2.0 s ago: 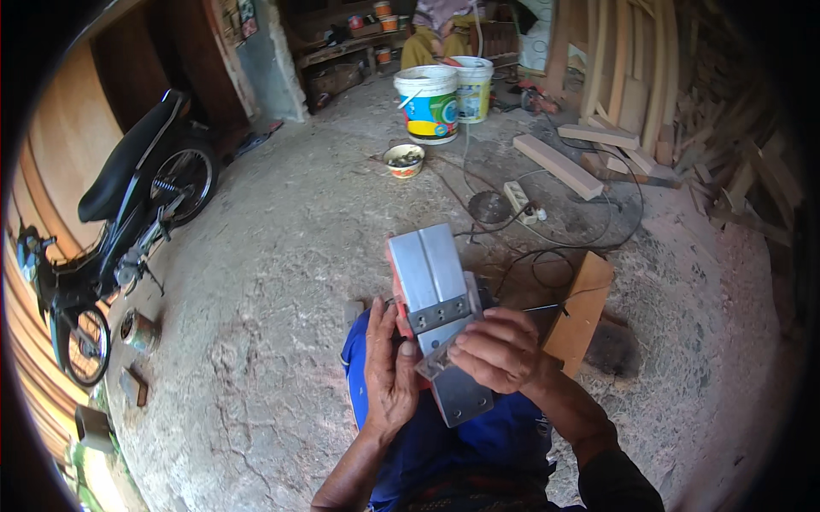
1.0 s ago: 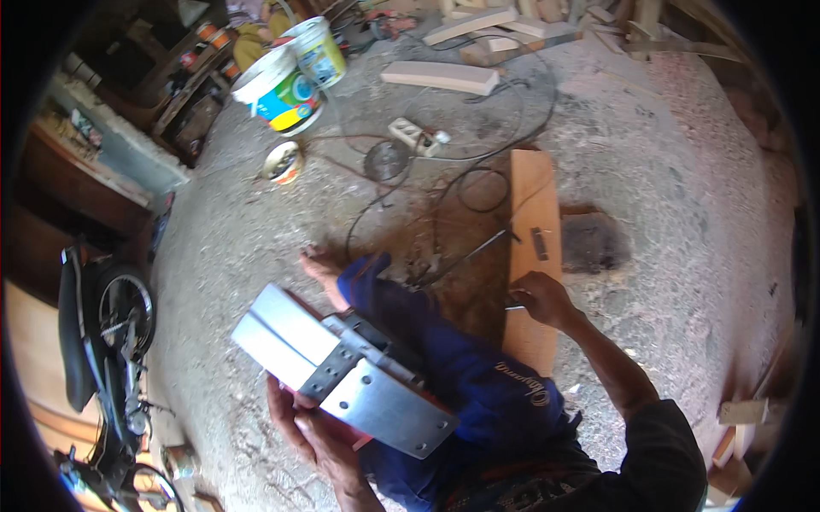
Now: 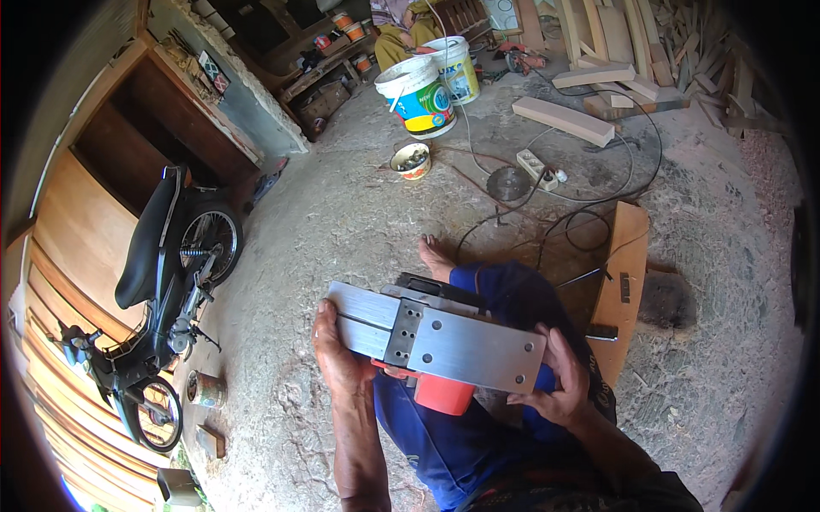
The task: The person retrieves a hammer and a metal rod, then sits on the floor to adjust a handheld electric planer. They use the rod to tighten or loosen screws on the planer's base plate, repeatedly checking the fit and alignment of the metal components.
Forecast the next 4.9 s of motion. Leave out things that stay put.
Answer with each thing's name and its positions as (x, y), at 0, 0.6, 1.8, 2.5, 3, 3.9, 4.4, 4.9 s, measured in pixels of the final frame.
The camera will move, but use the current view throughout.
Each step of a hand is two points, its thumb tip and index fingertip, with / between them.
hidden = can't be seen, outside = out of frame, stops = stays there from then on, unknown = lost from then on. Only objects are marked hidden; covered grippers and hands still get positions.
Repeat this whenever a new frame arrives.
red electric planer with silver base: (433, 343) (415, 320) (491, 342) (485, 336) (489, 342) stops
dark metal planer blade with clamp plate: (602, 333) (602, 333) (602, 333) (602, 333) (604, 332) (591, 373) (580, 398) (577, 344)
left hand: (324, 303)/(345, 298) (380, 425)/(348, 386) (496, 443)/(474, 405) (422, 377)/(421, 337) (419, 375)/(421, 331) (428, 374)/(430, 330) (425, 376)/(428, 335) (453, 373)/(432, 340)
right hand: (507, 401)/(548, 326) (449, 216)/(432, 206) (459, 263)/(442, 257) (506, 460)/(474, 415) (619, 327)/(618, 321) (564, 337)/(563, 329) (590, 395)/(584, 390) (587, 339)/(581, 329)

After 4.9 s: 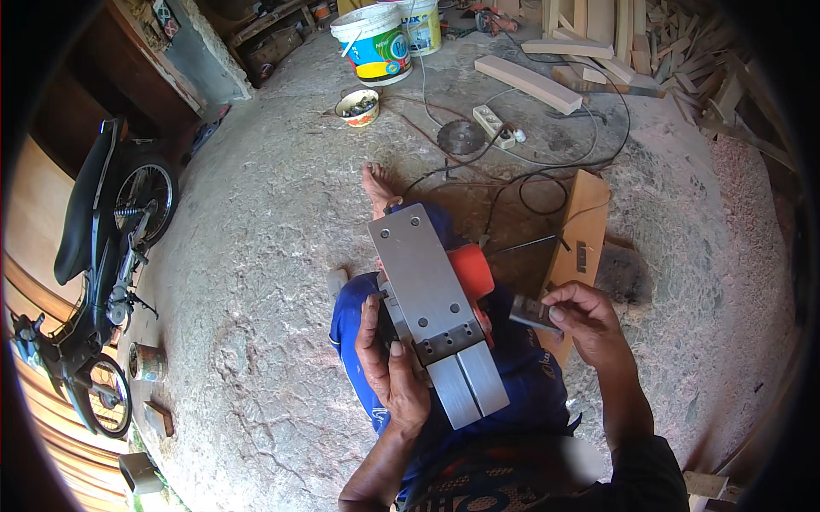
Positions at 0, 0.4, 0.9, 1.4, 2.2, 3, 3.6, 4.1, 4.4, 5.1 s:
red electric planer with silver base: (436, 315) (438, 312) (437, 314) (438, 316) (436, 315) (389, 354) (403, 334) (422, 316) (435, 310) (440, 314)
dark metal planer blade with clamp plate: (536, 315) (508, 318) (484, 325) (466, 340) (451, 345) (417, 389) (434, 364) (450, 345) (460, 339) (453, 345)
left hand: (395, 345)/(370, 306) (397, 346)/(377, 307) (397, 349)/(374, 312) (398, 354)/(376, 328) (428, 350)/(376, 312) (369, 396)/(349, 364) (390, 377)/(357, 341) (418, 364)/(376, 332) (426, 352)/(393, 318) (431, 350)/(403, 316)
right hand: (549, 311)/(542, 299) (524, 305)/(515, 302) (514, 309)/(498, 302) (499, 313)/(493, 313) (478, 333)/(481, 315) (507, 254)/(501, 251) (490, 276)/(486, 269) (512, 255)/(513, 246) (507, 311)/(504, 301) (491, 347)/(479, 337)

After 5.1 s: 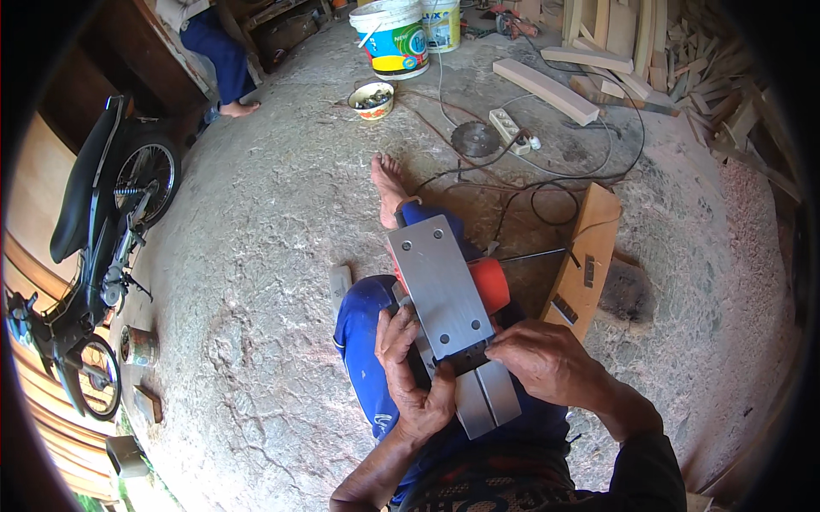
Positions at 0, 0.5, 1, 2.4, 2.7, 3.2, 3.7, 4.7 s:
red electric planer with silver base: (454, 325) (456, 323) (454, 324) (453, 324) (438, 327) (414, 337) (407, 343) (407, 347)
dark metal planer blade with clamp plate: (466, 358) (468, 358) (467, 358) (461, 364) (452, 365) (436, 377) (430, 387) (431, 393)
left hand: (441, 360)/(416, 325) (442, 362)/(419, 323) (443, 363)/(420, 324) (428, 363)/(411, 323) (401, 378)/(383, 335) (393, 381)/(351, 339) (356, 369)/(321, 330) (354, 370)/(324, 332)
right hand: (503, 361)/(492, 351) (513, 359)/(498, 351) (513, 368)/(505, 352) (479, 357)/(507, 351) (530, 230)/(540, 243) (469, 248)/(465, 244) (469, 251)/(465, 245) (476, 253)/(471, 245)

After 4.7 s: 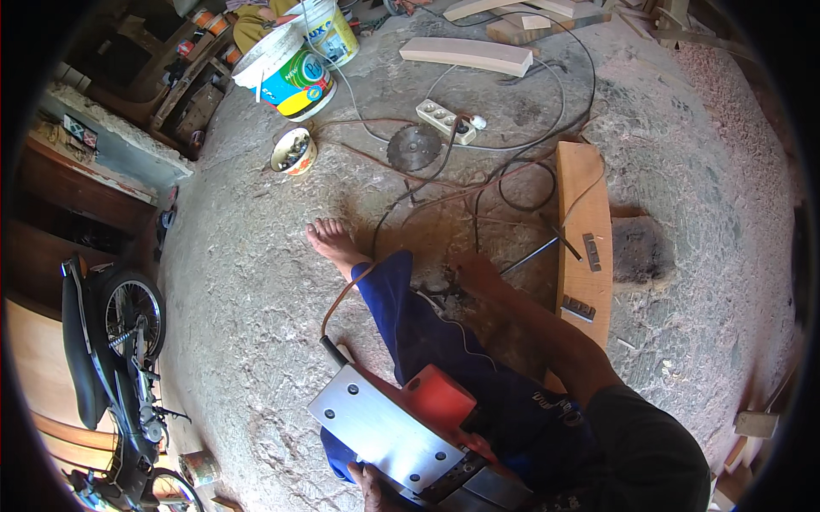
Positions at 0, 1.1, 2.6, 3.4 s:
red electric planer with silver base: (415, 443) (423, 439) hidden (441, 436)
left hand: (371, 490)/(332, 457) (400, 498)/(360, 462) unknown
right hand: (460, 275)/(451, 267) (450, 285)/(447, 279) (494, 443)/(466, 449) (466, 460)/(480, 448)

